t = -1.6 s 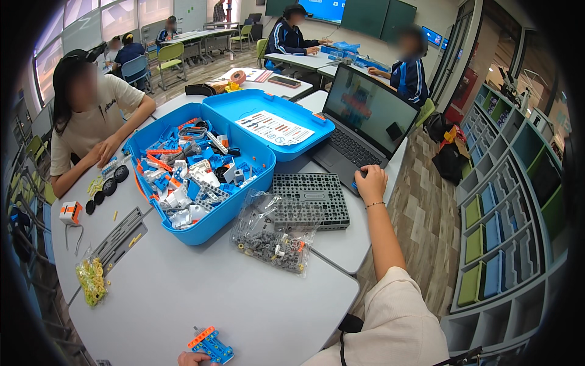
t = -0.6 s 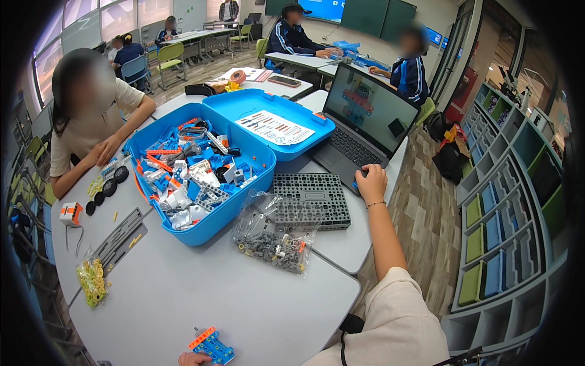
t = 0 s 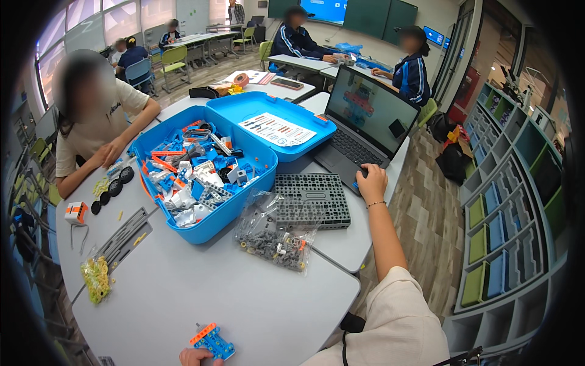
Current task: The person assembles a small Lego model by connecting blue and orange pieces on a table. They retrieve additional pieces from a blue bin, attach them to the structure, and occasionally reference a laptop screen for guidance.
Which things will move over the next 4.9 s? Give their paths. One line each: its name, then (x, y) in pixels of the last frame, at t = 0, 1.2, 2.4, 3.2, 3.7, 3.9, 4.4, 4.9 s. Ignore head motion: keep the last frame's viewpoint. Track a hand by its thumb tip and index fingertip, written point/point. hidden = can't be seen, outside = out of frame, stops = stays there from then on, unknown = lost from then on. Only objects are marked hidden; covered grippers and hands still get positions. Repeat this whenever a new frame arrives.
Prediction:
blue and orange Lego assembly: (213, 341) (214, 336) (225, 331) (230, 333) (223, 338) (220, 339) (211, 337) (203, 338)
small yellow connector pin: (137, 242) (137, 242) (137, 242) (137, 242) (138, 241) (136, 240) (140, 262) (178, 331)
left hand: (219, 361)/(209, 355) (221, 356)/(213, 354) (231, 345)/(224, 341) (239, 351)/(229, 345) (228, 358)/(217, 353) (222, 358)/(212, 353) (206, 349)/(201, 346) (187, 341)/(185, 337)
right hand: (359, 173)/(362, 168) (360, 197)/(366, 185) (144, 292)/(136, 285) (155, 227)/(155, 224) (147, 233)/(147, 232) (144, 234)/(144, 233) (148, 255)/(146, 254) (183, 321)/(185, 323)

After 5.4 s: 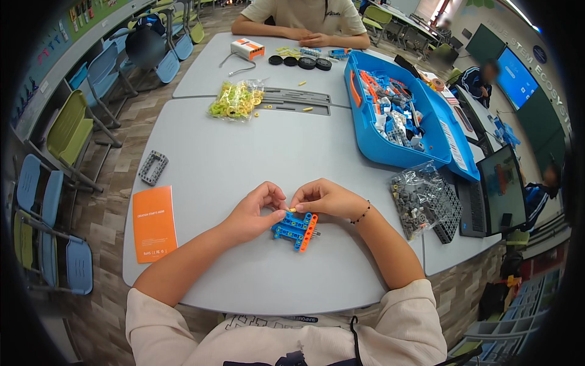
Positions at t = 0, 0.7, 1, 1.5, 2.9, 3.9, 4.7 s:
small yellow connector pin: (307, 109) (307, 109) (307, 109) (307, 109) (307, 109) (307, 109) (320, 115)
left hand: (284, 215)/(282, 201) (283, 220)/(281, 209) (281, 220)/(281, 209) (282, 224)/(283, 213) (285, 224)/(288, 210) (294, 233)/(295, 217) (288, 241)/(297, 216)
right hand: (296, 209)/(291, 211) (297, 221)/(300, 215) (296, 220)/(303, 215) (297, 225)/(301, 216) (303, 215)/(304, 206) (312, 114)/(310, 108) (308, 110)/(309, 111)

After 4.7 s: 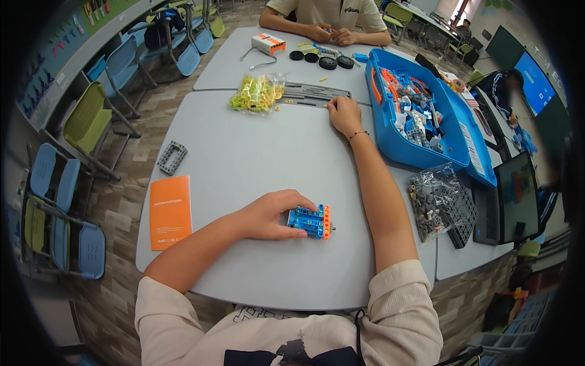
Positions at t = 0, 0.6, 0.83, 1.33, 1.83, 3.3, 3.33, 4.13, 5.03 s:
blue and orange Lego assembly: (311, 221) (311, 212) (313, 207) (321, 220) (321, 220) (320, 226) (320, 226) (313, 219) (306, 219)
small yellow connector pin: (341, 112) (349, 117) (347, 191) (319, 215) (317, 221) (316, 228) (317, 228) hidden hidden
left hand: (303, 236)/(314, 211) (303, 209)/(309, 199) (301, 198)/(306, 198) (310, 215)/(313, 217) (309, 223)/(309, 223) (307, 226)/(315, 221) (307, 226)/(315, 221) (297, 237)/(308, 195) (290, 233)/(304, 203)
right hand: (329, 106)/(330, 107) (353, 119)/(344, 116) (355, 189)/(347, 184) (325, 219)/(329, 216) (327, 231)/(324, 226) (327, 239)/(327, 235) (327, 239)/(327, 236) (327, 247)/(331, 198) (318, 243)/(318, 204)

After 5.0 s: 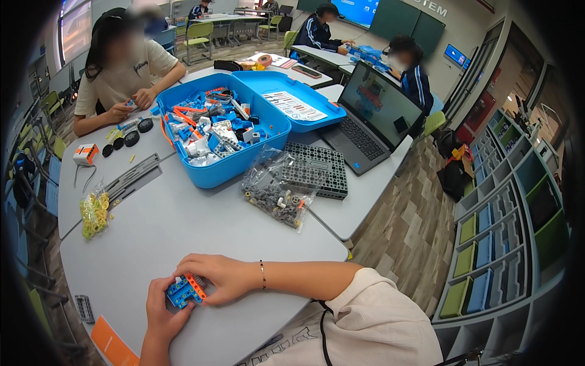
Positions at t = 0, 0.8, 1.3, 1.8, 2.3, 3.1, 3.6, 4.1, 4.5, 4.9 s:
blue and orange Lego assembly: (186, 290) (188, 298) (180, 295) (174, 301) (169, 300) (170, 295) (169, 294) (168, 299) stops
left hand: (190, 306)/(174, 280) (198, 307)/(184, 288) (189, 306)/(177, 292) (165, 297)/(167, 301) (170, 306)/(171, 301) (190, 318)/(175, 296) (189, 318)/(174, 296) (186, 322)/(173, 303) (177, 315)/(170, 304) (187, 321)/(174, 303)
right hand: (208, 302)/(179, 275) (206, 315)/(171, 285) (356, 148)/(358, 141) (361, 160)/(366, 153) (364, 161)/(374, 151) (360, 157)/(366, 149) (338, 144)/(337, 140) stops

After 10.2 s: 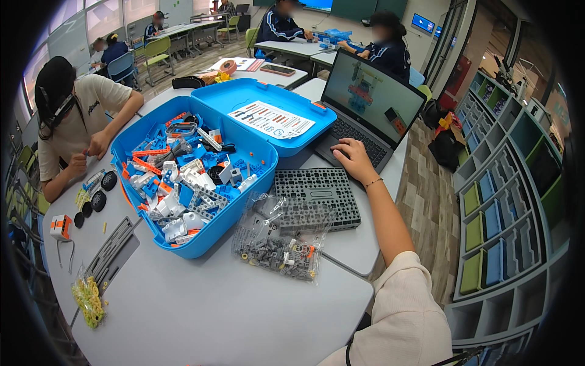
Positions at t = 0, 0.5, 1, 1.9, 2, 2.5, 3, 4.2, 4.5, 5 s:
white Lego beam: (209, 139) (209, 139) (209, 139) (209, 139) (209, 139) (209, 139) (210, 139) (212, 289) (215, 314) (186, 286)
left hand: outside outside outside outside outside outside outside/(215, 365) outside/(214, 362) outside/(181, 357) (167, 270)/(184, 275)
right hand: (335, 154)/(334, 149) (335, 153)/(334, 147) (335, 153)/(334, 149) (335, 154)/(333, 149) (334, 155)/(334, 150) (342, 149)/(342, 141) (227, 142)/(228, 141) (238, 302)/(232, 290) (241, 326)/(231, 318) (268, 299)/(251, 280)

